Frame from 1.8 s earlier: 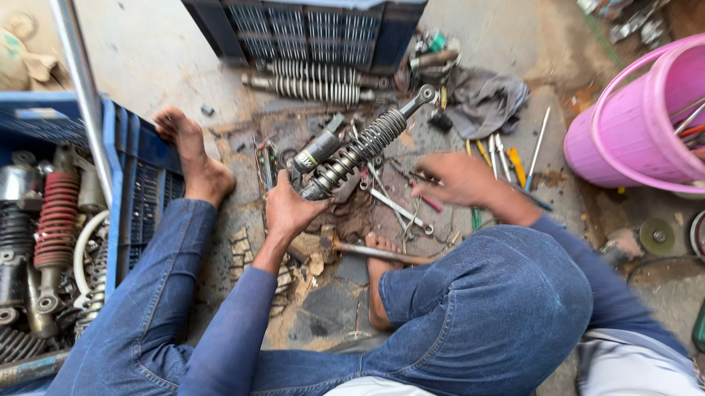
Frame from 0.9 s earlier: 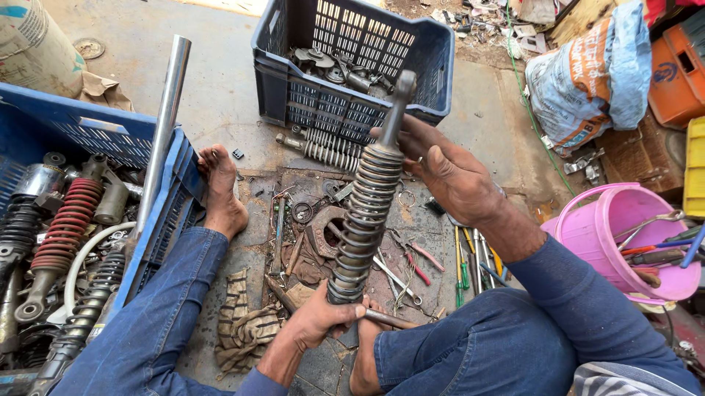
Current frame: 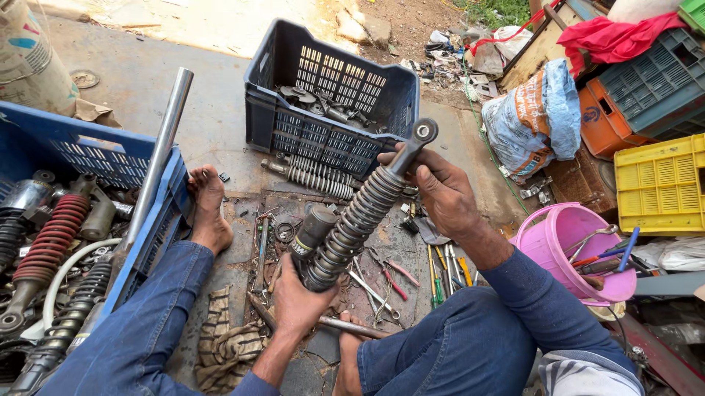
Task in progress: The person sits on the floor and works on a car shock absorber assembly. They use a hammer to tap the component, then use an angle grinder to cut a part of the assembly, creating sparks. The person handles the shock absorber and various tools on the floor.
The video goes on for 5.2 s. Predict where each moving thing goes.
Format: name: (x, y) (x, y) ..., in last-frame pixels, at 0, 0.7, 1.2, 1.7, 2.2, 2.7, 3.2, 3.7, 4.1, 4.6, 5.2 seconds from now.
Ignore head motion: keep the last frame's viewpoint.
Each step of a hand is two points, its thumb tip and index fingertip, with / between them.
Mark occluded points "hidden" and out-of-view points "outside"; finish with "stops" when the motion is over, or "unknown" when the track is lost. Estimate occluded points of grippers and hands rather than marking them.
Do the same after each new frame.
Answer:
left hand: (338, 283)/(303, 257) (315, 266)/(270, 248) (319, 268)/(278, 247) (331, 274)/(286, 253) (339, 275)/(289, 257) (332, 274)/(289, 251) (324, 269)/(280, 245) (331, 272)/(281, 248) (331, 272)/(282, 250) (328, 273)/(282, 251) (325, 270)/(282, 248)
right hand: (424, 168)/(398, 149) (434, 160)/(412, 146) (436, 154)/(415, 148) (436, 151)/(422, 156) (432, 151)/(419, 157) stops

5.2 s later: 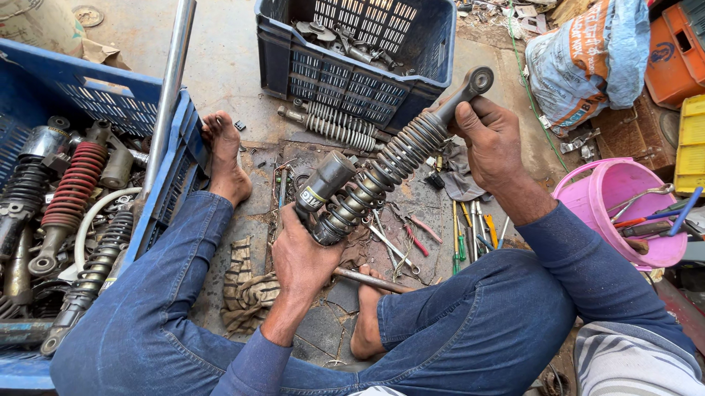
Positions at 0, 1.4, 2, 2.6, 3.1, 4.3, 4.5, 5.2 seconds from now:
grey coil-spring shock absorber with side reservoir: (383, 171) (387, 171) (388, 171) (388, 176) (391, 180) stops
left hand: (345, 232)/(302, 207) (350, 240)/(308, 216) (360, 245)/(328, 210) (323, 212)/(340, 220) (328, 215)/(338, 220) (334, 220)/(343, 220) stops
right hand: (465, 107)/(448, 111) (461, 109)/(447, 110) (454, 100)/(445, 109) (451, 101)/(444, 112) (450, 106)/(442, 115) (447, 109)/(439, 119) stops

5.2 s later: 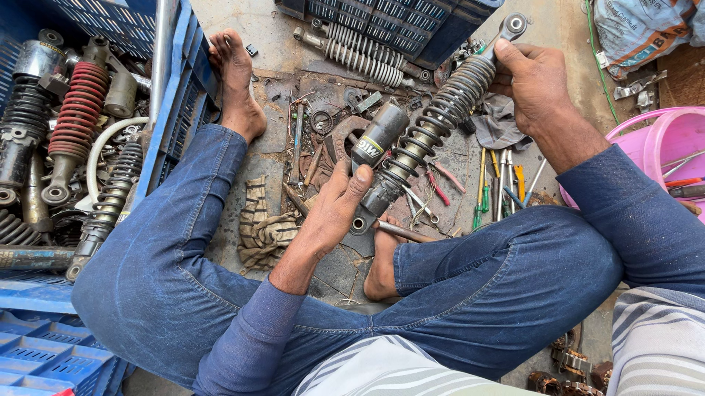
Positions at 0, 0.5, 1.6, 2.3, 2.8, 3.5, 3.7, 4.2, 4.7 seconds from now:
grey coil-spring shock absorber with side reservoir: (426, 130) (426, 130) (425, 129) (412, 131) (406, 129) (407, 130) (407, 130) (414, 131) (424, 138)
left hand: (363, 172)/(366, 166) (362, 172)/(364, 174) (364, 171)/(358, 177) (355, 164)/(351, 178) (388, 203)/(349, 165) (387, 202)/(342, 164) (386, 200)/(337, 163) (369, 183)/(324, 162) (376, 191)/(334, 165)
right hand: (501, 45)/(489, 55) (499, 44)/(487, 56) (497, 48)/(484, 59) (493, 51)/(475, 55) (490, 59)/(475, 59) (490, 62)/(475, 62) (502, 54)/(481, 54) (554, 23)/(517, 42) (580, 13)/(548, 57)

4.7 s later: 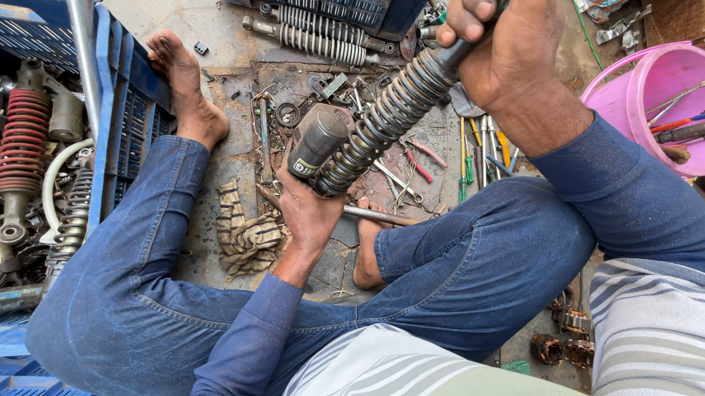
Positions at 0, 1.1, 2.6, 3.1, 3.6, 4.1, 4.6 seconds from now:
grey coil-spring shock absorber with side reservoir: (383, 119) (388, 126) (390, 124) (395, 125) (398, 129) (401, 125) (407, 126)
left hand: (346, 179)/(295, 159) (363, 199)/(322, 170) (362, 199)/(322, 171) (367, 204)/(327, 173) (368, 211)/(333, 172) (324, 201)/(335, 162) (327, 202)/(338, 158)
right hand: outside/(502, 11) outside/(476, 7) outside/(479, 12) outside/(485, 13) outside/(485, 3) outside outside

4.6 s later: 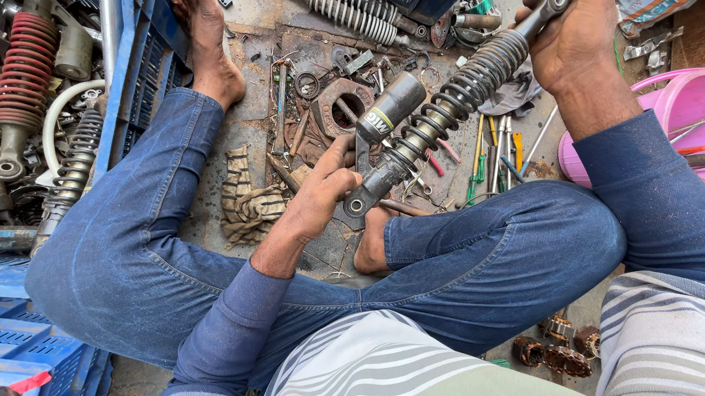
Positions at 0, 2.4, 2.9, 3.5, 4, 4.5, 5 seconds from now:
grey coil-spring shock absorber with side reservoir: (443, 112) (422, 112) (410, 107) (405, 105) (405, 106) (401, 106) (395, 104)
left hand: (354, 179)/(368, 136) (356, 161)/(360, 144) (377, 190)/(343, 142) (370, 184)/(329, 138) (367, 179)/(324, 141) (366, 176)/(319, 140) (357, 170)/(312, 135)

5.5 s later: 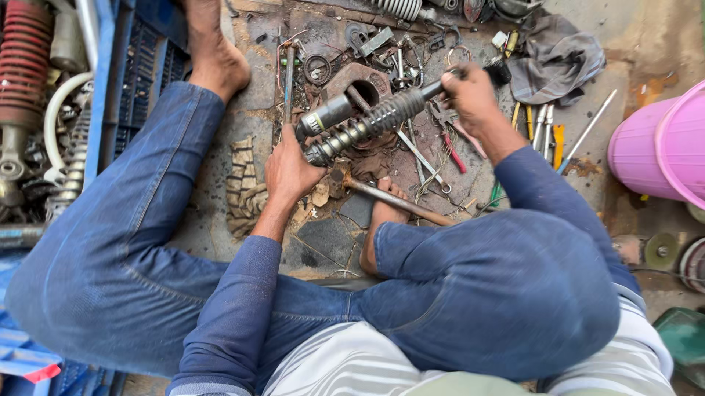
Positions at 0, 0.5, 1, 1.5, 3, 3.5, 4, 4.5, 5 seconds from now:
grey coil-spring shock absorber with side reservoir: (374, 121) (365, 112) (365, 108) (373, 110) (373, 110) (367, 113) (373, 121) (380, 110) (391, 93)
angle grinder with green disc: (628, 250) (628, 250) (628, 250) (658, 254) (471, 133) (437, 117) (427, 115) (428, 105) (427, 101)
left hand: (325, 164)/(292, 131) (335, 141)/(308, 111) (344, 143)/(307, 102) (335, 149)/(308, 108) (443, 198)/(436, 168) (350, 130)/(298, 96) (348, 135)/(309, 110) (343, 128)/(305, 100) (349, 125)/(314, 110)
right hand: (445, 75)/(446, 67) (432, 76)/(434, 60) (470, 148)/(474, 137) (600, 246)/(618, 245) (454, 166)/(471, 129) (430, 150)/(450, 117) (423, 144)/(446, 106) (422, 138)/(442, 105) (423, 134)/(442, 104)

